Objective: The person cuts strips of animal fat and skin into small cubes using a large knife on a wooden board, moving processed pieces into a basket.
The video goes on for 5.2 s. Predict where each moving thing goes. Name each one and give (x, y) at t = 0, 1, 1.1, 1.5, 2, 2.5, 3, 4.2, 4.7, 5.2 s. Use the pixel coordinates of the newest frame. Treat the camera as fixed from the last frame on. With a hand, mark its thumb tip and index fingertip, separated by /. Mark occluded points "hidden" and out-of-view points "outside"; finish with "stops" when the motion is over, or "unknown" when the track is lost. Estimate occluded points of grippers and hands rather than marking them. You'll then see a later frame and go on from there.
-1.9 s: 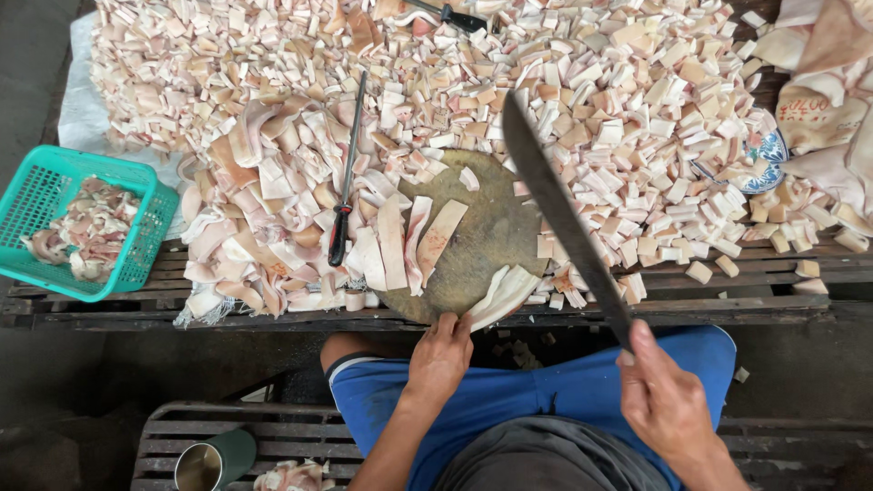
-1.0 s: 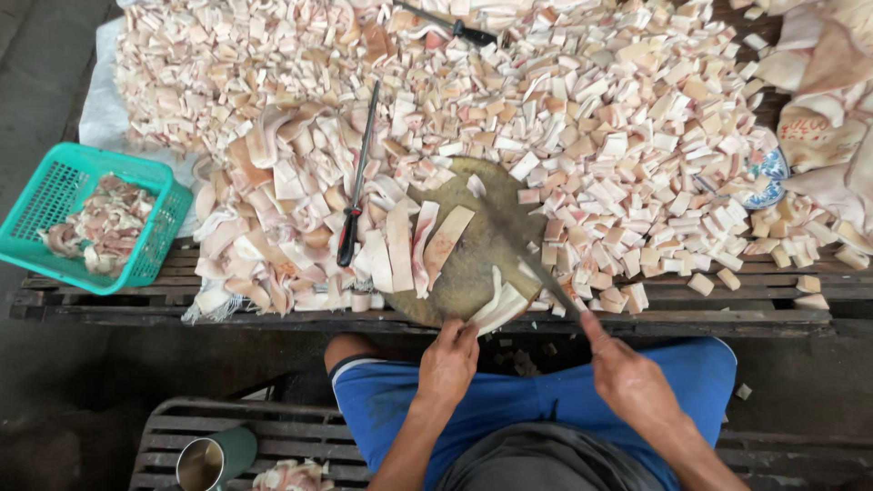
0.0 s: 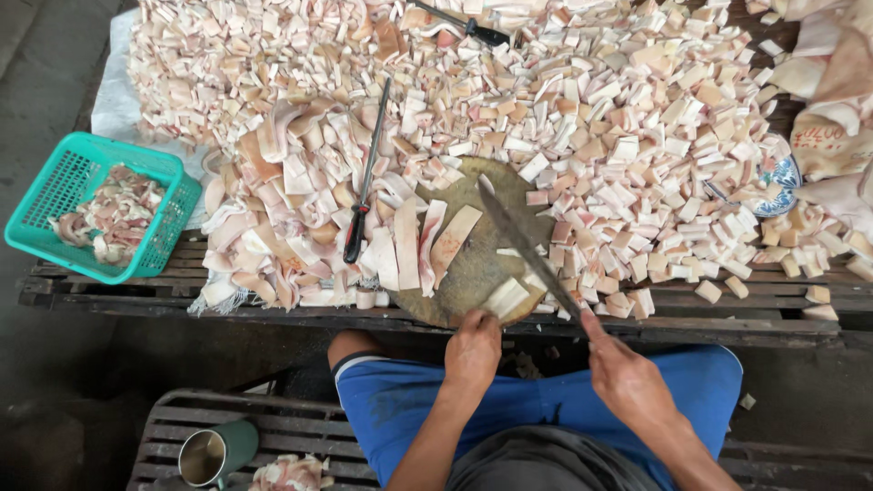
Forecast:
large machete-style knife: (533, 256) (535, 265) (555, 248) (541, 273) (543, 265) (567, 245) (585, 238) (539, 261) (523, 275) (522, 297)
tan skin strip: (453, 241) (453, 241) (453, 241) (453, 241) (456, 237) (472, 235) (509, 298) (505, 306) (502, 305) (505, 316)
left hand: (496, 328)/(494, 328) (505, 315)/(501, 319) (506, 315)/(503, 320) (473, 296)/(471, 282) (454, 271)/(441, 249) (469, 256)/(469, 242) (500, 330)/(506, 305) (482, 327)/(478, 315) (483, 328)/(485, 321) (481, 342)/(490, 329)
right hand: (595, 360)/(590, 315) (599, 375)/(595, 328) (610, 374)/(615, 333) (599, 375)/(597, 327) (606, 357)/(599, 316) (612, 330)/(612, 289) (631, 362)/(644, 319) (595, 368)/(593, 326) (588, 372)/(584, 329) (588, 390)/(581, 341)

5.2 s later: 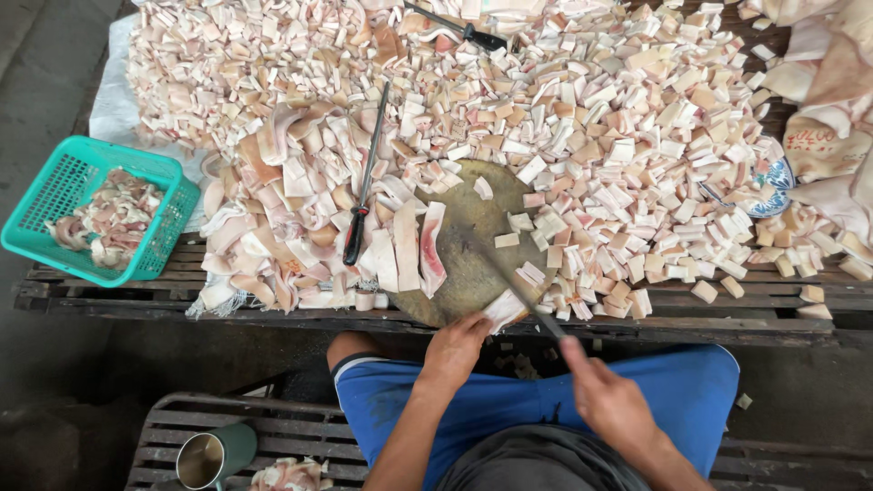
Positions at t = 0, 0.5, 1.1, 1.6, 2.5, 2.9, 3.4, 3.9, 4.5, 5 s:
large machete-style knife: (518, 292) (508, 290) (503, 297) (525, 278) (561, 241) (512, 286) (511, 281) (508, 281) (520, 265) (516, 265)
fat strip with red streak: (431, 248) (431, 248) (431, 248) (420, 237) (487, 296) (479, 305) (486, 302) (484, 303) (480, 303) (482, 310)
left hand: (478, 337)/(487, 324) (487, 323)/(489, 319) (482, 328)/(474, 325) (451, 282)/(425, 258) (455, 333)/(481, 311) (447, 327)/(455, 310) (464, 328)/(471, 314) (469, 326)/(475, 310) (469, 333)/(472, 313) (464, 326)/(472, 312)
right hand: (584, 383)/(578, 335) (575, 377)/(565, 331) (570, 380)/(557, 332) (590, 366)/(582, 323) (617, 353)/(626, 310) (581, 373)/(568, 326) (577, 369)/(567, 322) (576, 369)/(564, 323) (585, 370)/(581, 325) (583, 367)/(578, 322)

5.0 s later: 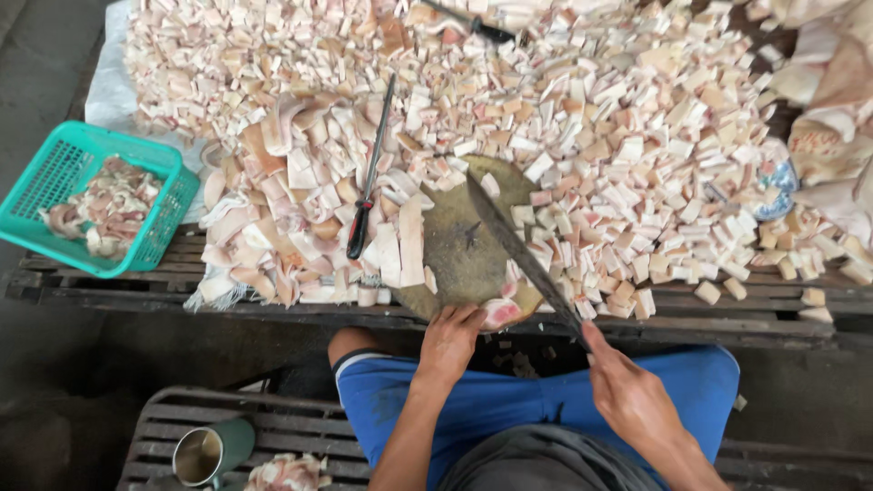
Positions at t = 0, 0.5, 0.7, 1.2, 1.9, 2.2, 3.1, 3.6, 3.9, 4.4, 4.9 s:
large machete-style knife: (531, 265) (505, 293) (536, 272) (506, 284) (510, 287) (504, 323) (565, 253) (598, 208) (523, 279) (522, 280) (529, 276)
long pale skin strip: (411, 241) (411, 241) (411, 241) (411, 241) (411, 241) (411, 241) (485, 266) (501, 301) stops
left hand: (474, 324)/(482, 310) (478, 323)/(485, 312) (477, 321)/(485, 308) (477, 318)/(480, 309) (475, 318)/(475, 314) (431, 292)/(421, 279) (459, 290)/(467, 269) (495, 334)/(485, 297) (487, 338)/(477, 307) (493, 329)/(481, 304) (501, 325)/(489, 299)
right hand: (596, 370)/(593, 325) (578, 389)/(567, 346) (589, 370)/(586, 326) (581, 374)/(565, 329) (577, 383)/(566, 335) (589, 404)/(573, 358) (615, 337)/(611, 294) (633, 353)/(653, 314) (588, 371)/(582, 326) stops

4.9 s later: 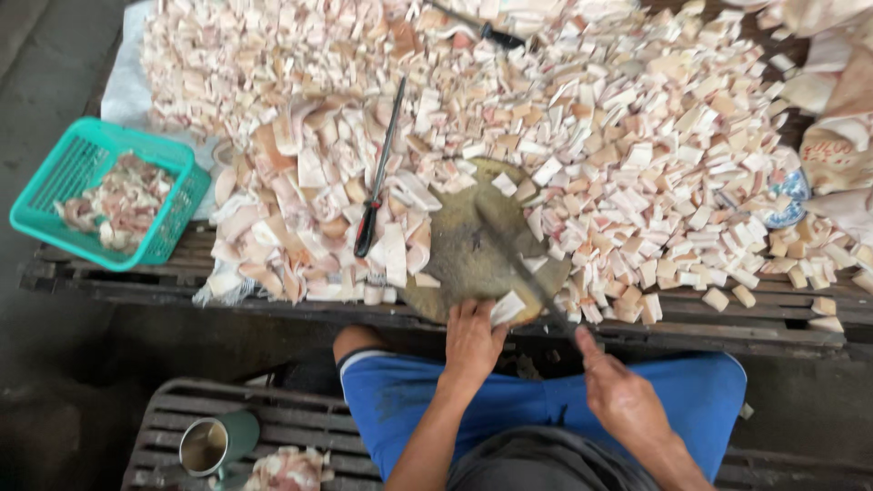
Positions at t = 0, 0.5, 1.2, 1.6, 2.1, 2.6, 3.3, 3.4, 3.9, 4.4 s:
large machete-style knife: (531, 277) (528, 268) (543, 243) (535, 256) (522, 286) (550, 241) (551, 273) (558, 251) (544, 263) (541, 260)
short pale fat strip: (394, 254) (394, 254) (394, 254) (394, 254) (394, 254) (390, 249) (521, 298) (521, 299) (510, 302) (505, 309)
left hand: (503, 326)/(491, 300) (496, 335)/(484, 305) (507, 337)/(493, 317) (506, 335)/(488, 319) (446, 301)/(435, 287) (406, 265)/(379, 241) (507, 317)/(502, 291) (505, 322)/(501, 295) (495, 329)/(492, 308) (495, 325)/(491, 307)
right hand: (589, 371)/(582, 330) (594, 368)/(585, 325) (592, 372)/(594, 333) (595, 380)/(596, 338) (585, 391)/(579, 344) (599, 330)/(595, 291) (598, 363)/(602, 319) (608, 362)/(615, 318) (600, 369)/(599, 325) (598, 368)/(596, 326)

